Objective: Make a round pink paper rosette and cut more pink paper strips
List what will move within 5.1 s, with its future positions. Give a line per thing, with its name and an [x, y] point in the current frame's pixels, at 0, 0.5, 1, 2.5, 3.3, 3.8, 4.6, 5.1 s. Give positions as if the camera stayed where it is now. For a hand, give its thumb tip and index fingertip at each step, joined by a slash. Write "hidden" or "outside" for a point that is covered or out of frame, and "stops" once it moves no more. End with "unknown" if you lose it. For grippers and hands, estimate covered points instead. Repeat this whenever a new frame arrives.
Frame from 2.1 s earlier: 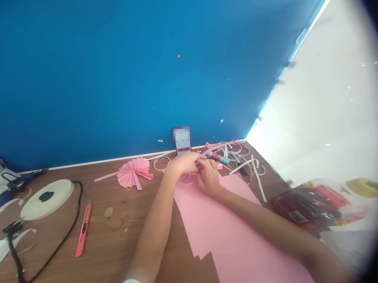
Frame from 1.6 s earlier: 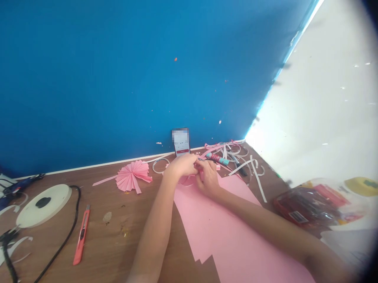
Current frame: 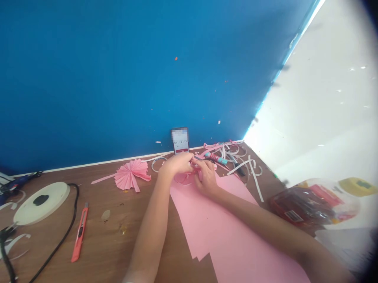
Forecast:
right hand: [199, 174]/[193, 163] [198, 174]/[193, 164] [198, 172]/[194, 163] [195, 166]/[192, 151] [197, 164]/[191, 165] [198, 159]/[196, 162] [239, 136]/[239, 137] [215, 152]/[213, 140]

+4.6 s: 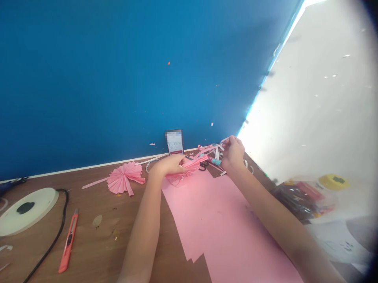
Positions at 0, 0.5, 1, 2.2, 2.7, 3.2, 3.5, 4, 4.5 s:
pleated pink paper fan: [187, 167] [186, 166] [185, 163] [187, 165] [187, 167] [188, 169] [189, 169] [188, 168] [194, 170]
right hand: [231, 138]/[231, 139] [208, 153]/[206, 142] [198, 154]/[198, 144] [199, 152]/[200, 144] [198, 155]/[198, 144] [197, 152]/[198, 146] [197, 151]/[197, 145] [194, 154]/[195, 143] [196, 153]/[196, 141]

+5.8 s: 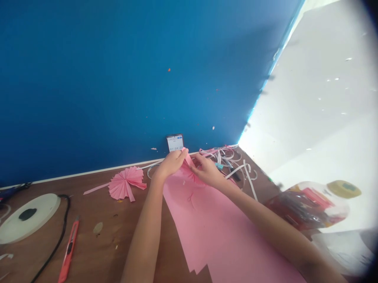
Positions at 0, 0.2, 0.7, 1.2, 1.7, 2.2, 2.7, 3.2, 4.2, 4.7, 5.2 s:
pleated pink paper fan: [191, 168] [190, 167] [188, 170] [188, 172] [186, 170] [188, 170] [191, 170] [188, 173] [179, 177] stops
left hand: [188, 149]/[183, 161] [185, 148]/[180, 160] [184, 149]/[184, 147] [185, 163]/[185, 161] [179, 156]/[181, 158] [173, 158]/[182, 160] [188, 167]/[191, 165] [184, 170]/[184, 170] [188, 165]/[184, 171] [187, 171]/[186, 174] [183, 171]/[182, 173]
right hand: [191, 165]/[187, 159] [188, 168]/[188, 162] [193, 169]/[194, 170] [191, 170]/[192, 169] [197, 173]/[192, 161] [199, 175]/[192, 161] [197, 170]/[194, 160] [198, 171]/[195, 164] [193, 168]/[188, 170] [192, 172]/[185, 169] [187, 175]/[182, 170]

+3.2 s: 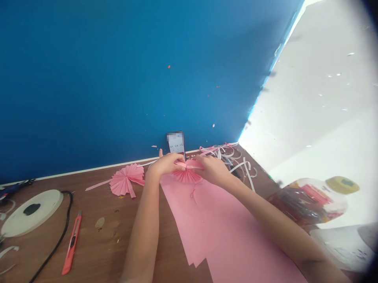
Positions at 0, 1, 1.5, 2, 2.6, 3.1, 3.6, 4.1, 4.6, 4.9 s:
pleated pink paper fan: [188, 171] [180, 175] stops
right hand: [198, 169]/[196, 162] [193, 165]/[188, 167] [192, 169]/[185, 167] [187, 173]/[183, 168] [188, 173]/[182, 167] [189, 169]/[183, 167] [190, 169]/[182, 165] [192, 171]/[183, 166] [193, 170]/[182, 166] [195, 169]/[184, 165]

